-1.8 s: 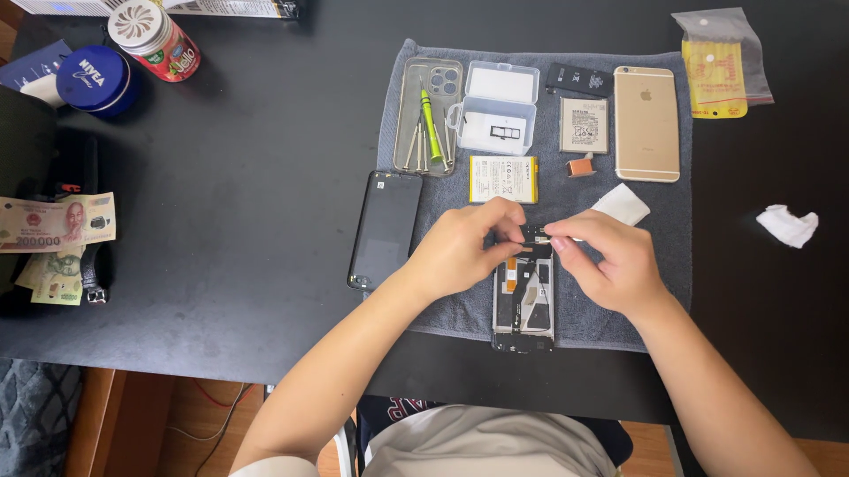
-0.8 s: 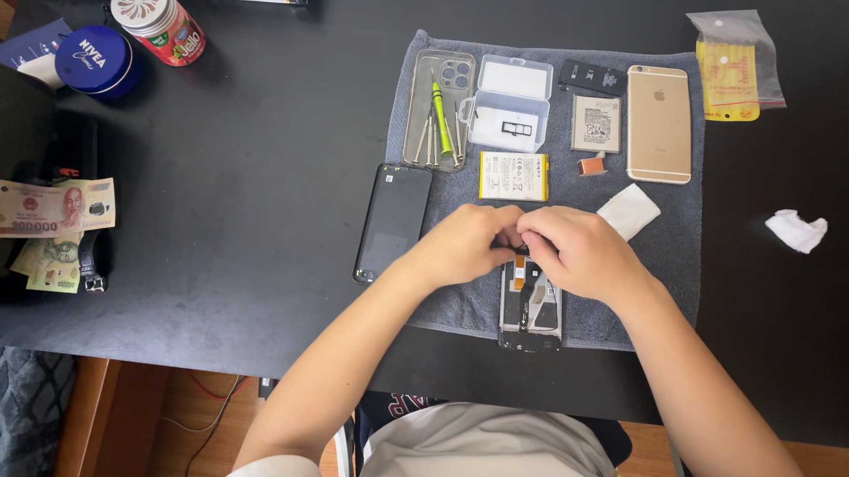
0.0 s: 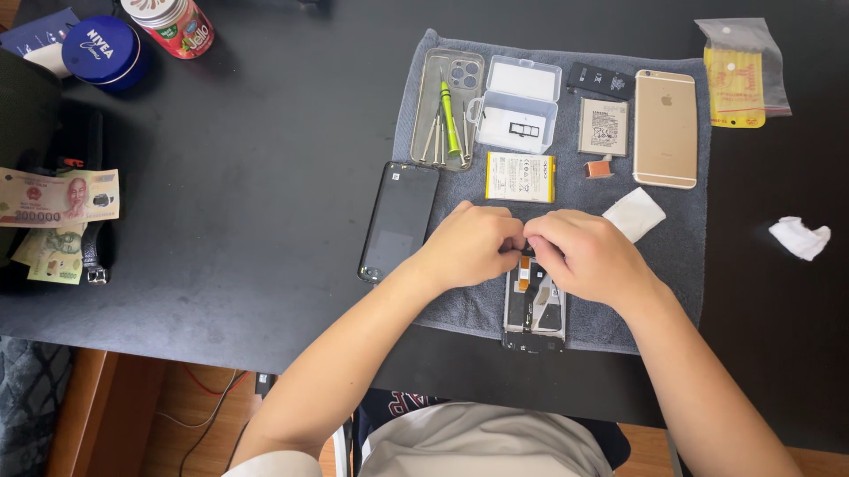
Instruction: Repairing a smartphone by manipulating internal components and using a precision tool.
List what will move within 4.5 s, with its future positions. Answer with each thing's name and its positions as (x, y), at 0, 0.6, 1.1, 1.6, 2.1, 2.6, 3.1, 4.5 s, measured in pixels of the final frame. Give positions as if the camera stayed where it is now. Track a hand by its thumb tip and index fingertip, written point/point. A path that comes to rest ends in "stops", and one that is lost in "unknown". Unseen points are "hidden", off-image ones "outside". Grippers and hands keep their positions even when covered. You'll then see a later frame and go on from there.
left hand: (513, 255)/(515, 253) (515, 257)/(515, 255) (500, 246)/(506, 244) (496, 241)/(497, 239) stops
right hand: (534, 233)/(531, 244) (533, 237)/(530, 247) (522, 241)/(523, 253) (519, 238)/(519, 247) (517, 235)/(514, 241) (520, 236)/(523, 245) (519, 237)/(520, 248) (525, 231)/(517, 238)

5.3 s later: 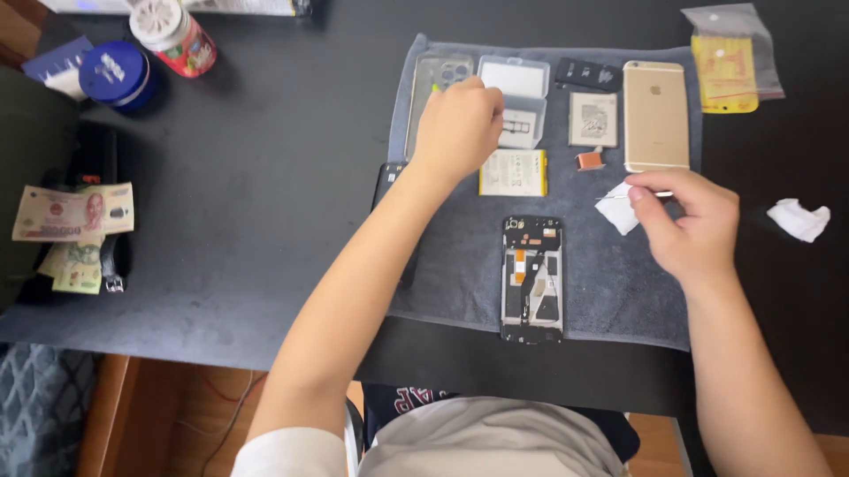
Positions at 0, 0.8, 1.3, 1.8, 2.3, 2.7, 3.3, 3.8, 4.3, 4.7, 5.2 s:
thin silver precision screwdriver: (634, 195) (636, 199) (637, 200) (591, 218) (590, 215) (589, 215) (590, 215) (589, 214) (588, 228) (570, 233) (565, 242)
left hand: (481, 112)/(486, 127) (496, 121)/(506, 120) (503, 111)/(509, 104) (530, 207)/(531, 202) (543, 214)/(543, 204) (551, 216)/(549, 203) (551, 210)/(550, 200) (551, 210)/(549, 201) (557, 233)/(564, 222) (557, 248)/(568, 232) (557, 252)/(561, 240)
right hand: (635, 188)/(631, 185) (635, 192)/(629, 187) (637, 193)/(632, 188) (594, 207)/(585, 206) (597, 209)/(590, 203) (598, 210)/(590, 208) (598, 211)/(593, 210) (598, 212)/(591, 210) (593, 220)/(587, 220) (582, 227)/(574, 233) (572, 233)/(567, 236)

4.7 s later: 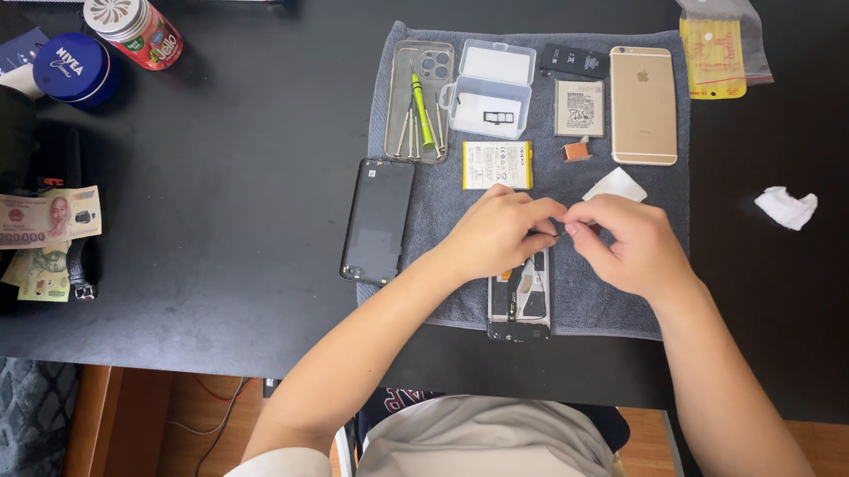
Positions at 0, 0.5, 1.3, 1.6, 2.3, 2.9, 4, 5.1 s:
thin silver precision screwdriver: (564, 225) (559, 233) hidden hidden (536, 229) stops
left hand: (551, 240)/(562, 223) (551, 243)/(554, 231) (522, 222)/(553, 192) (518, 224)/(544, 199) (485, 207)/(499, 205) stops
right hand: (576, 218)/(568, 224) (565, 225)/(560, 228) (550, 226)/(554, 242) (548, 225)/(559, 241) (550, 225)/(549, 234) (551, 222)/(543, 221) stops

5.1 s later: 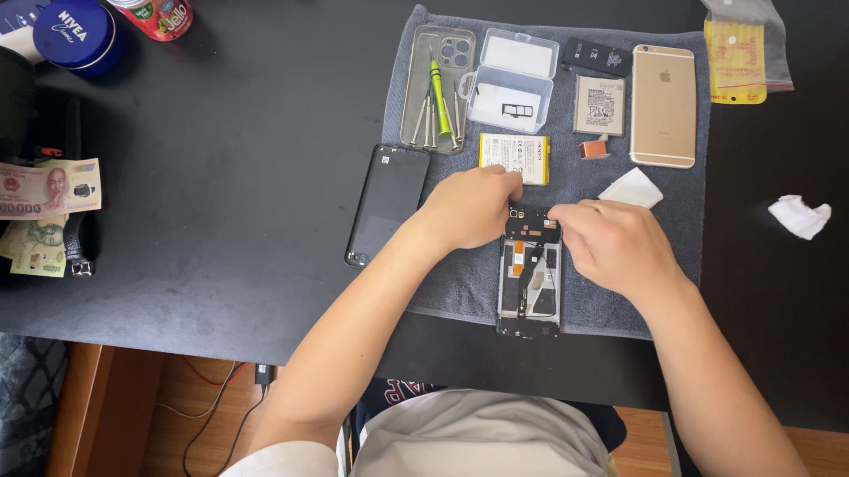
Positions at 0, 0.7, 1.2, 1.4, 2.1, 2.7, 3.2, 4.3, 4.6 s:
thin silver precision screwdriver: (549, 221) (594, 219) (601, 211) (613, 204) stops
left hand: (499, 201)/(512, 200) (497, 152)/(505, 163) (522, 121)/(515, 98) (519, 124)/(513, 103) (511, 94)/(525, 98) (506, 90)/(520, 92) (505, 93)/(517, 95) (525, 88)/(524, 107) (514, 86)/(515, 103)
right hand: (567, 217)/(553, 216) (613, 201)/(597, 203) (622, 192)/(607, 192) (635, 185)/(622, 184) stops

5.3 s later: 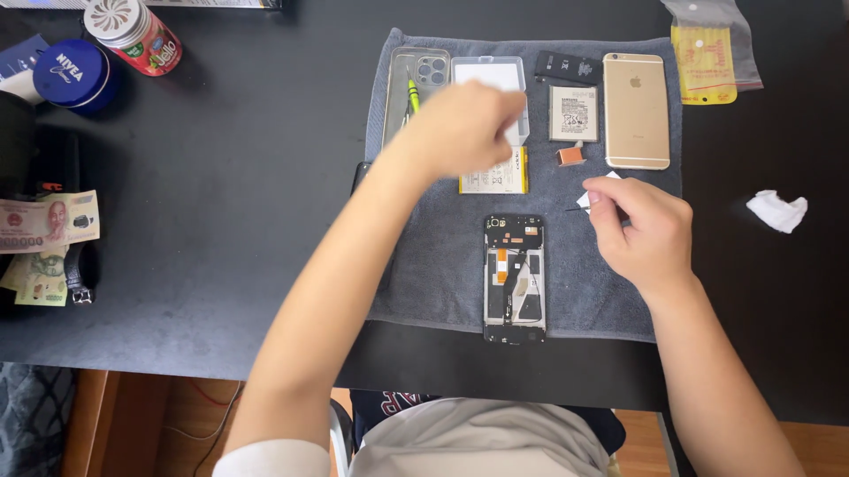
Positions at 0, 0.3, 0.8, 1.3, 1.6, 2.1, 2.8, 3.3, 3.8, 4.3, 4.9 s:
thin silver precision screwdriver: (585, 209) (565, 214) (559, 219) (554, 210) (543, 215) (549, 213) (553, 216) (553, 215) (550, 219) (548, 186) (549, 193)
left hand: (488, 137)/(488, 130) (479, 206)/(485, 202) (492, 212)/(504, 211) (507, 209)/(519, 205) (513, 206)/(520, 199) (519, 207)/(526, 203) (525, 217)/(536, 210) (524, 217)/(536, 209) (519, 226)/(532, 220) (507, 204)/(514, 191) (509, 201)/(517, 185)
right hand: (600, 189)/(588, 188) (576, 192)/(563, 195) (569, 198)/(557, 201) (562, 205)/(554, 197) (552, 210)/(541, 205) (559, 210)/(550, 208) (563, 211)/(557, 206) (562, 211)/(557, 204) (552, 210)/(541, 214) (551, 178)/(545, 178) (552, 187)/(548, 183)

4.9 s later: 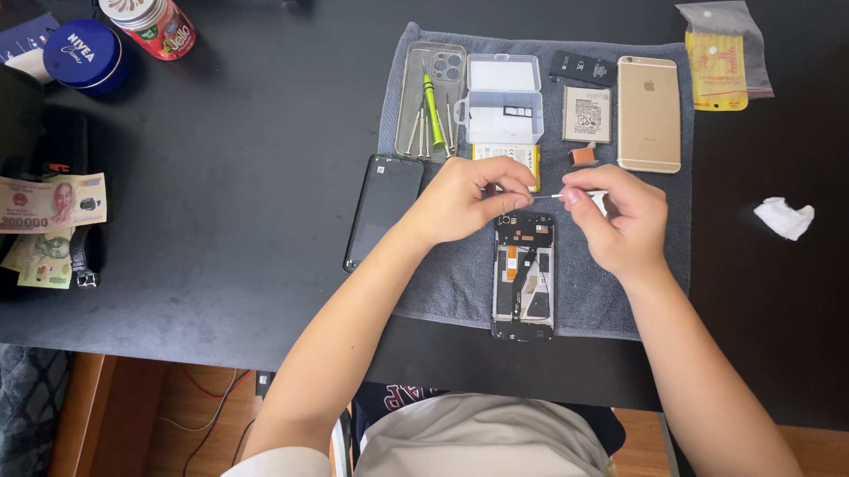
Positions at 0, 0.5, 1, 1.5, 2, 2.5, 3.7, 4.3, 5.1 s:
thin silver precision screwdriver: (566, 195) (563, 199) (541, 199) (532, 198) hidden hidden hidden hidden hidden
left hand: (526, 201)/(535, 186) (524, 202)/(538, 187) (524, 218)/(536, 205) (520, 215)/(524, 208) (502, 207)/(531, 174) (480, 200)/(483, 205) stops
right hand: (570, 189)/(565, 185) (569, 190)/(561, 185) (551, 193)/(541, 190) (539, 193)/(528, 188) (535, 196)/(525, 189) (524, 194)/(518, 196) (529, 192)/(521, 193) (527, 194)/(538, 204) (525, 192)/(522, 197)

